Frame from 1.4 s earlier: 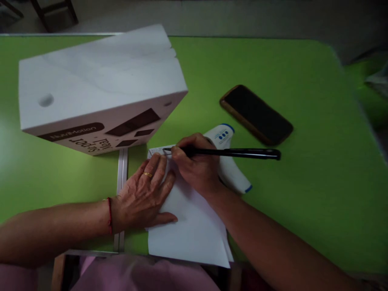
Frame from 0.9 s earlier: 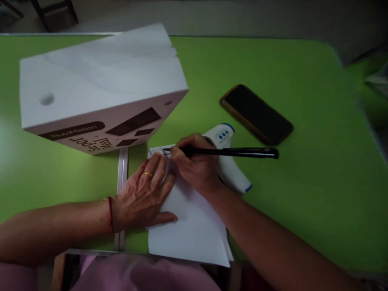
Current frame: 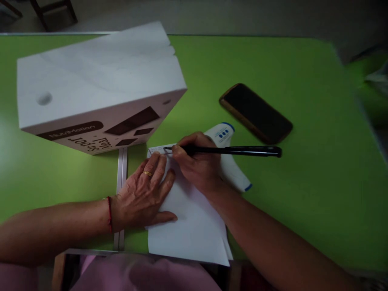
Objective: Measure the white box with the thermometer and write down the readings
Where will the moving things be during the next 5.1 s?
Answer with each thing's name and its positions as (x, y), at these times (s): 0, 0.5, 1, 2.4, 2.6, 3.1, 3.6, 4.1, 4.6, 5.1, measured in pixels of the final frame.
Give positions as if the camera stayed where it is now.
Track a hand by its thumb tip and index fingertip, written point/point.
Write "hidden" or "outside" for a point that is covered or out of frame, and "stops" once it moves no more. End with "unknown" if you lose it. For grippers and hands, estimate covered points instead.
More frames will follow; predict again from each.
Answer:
black pen: (224, 150) (226, 149) (226, 149) (177, 166) (177, 166) hidden hidden hidden hidden hidden
white NutriMotion Super Meal box: (102, 91) (102, 91) (102, 91) (95, 104) (101, 103) (160, 148) (157, 143) (159, 145) (160, 145) (157, 144)
white and blue infrared thermometer: (227, 158) (227, 158) (227, 158) (227, 158) (230, 152) hidden hidden outside outside (257, 254)
left hand: (177, 219)/(171, 170) (177, 219)/(171, 170) (177, 220)/(171, 171) (97, 154)/(89, 132) (105, 153)/(95, 136) (138, 194)/(134, 166) (134, 186)/(133, 164) (137, 191)/(133, 164) (138, 192)/(134, 166) (135, 189)/(130, 165)
right hand: (176, 145)/(179, 151) (178, 145)/(181, 150) (177, 145)/(180, 151) (208, 171)/(228, 156) (217, 166)/(226, 161) (247, 206)/(259, 175) unknown

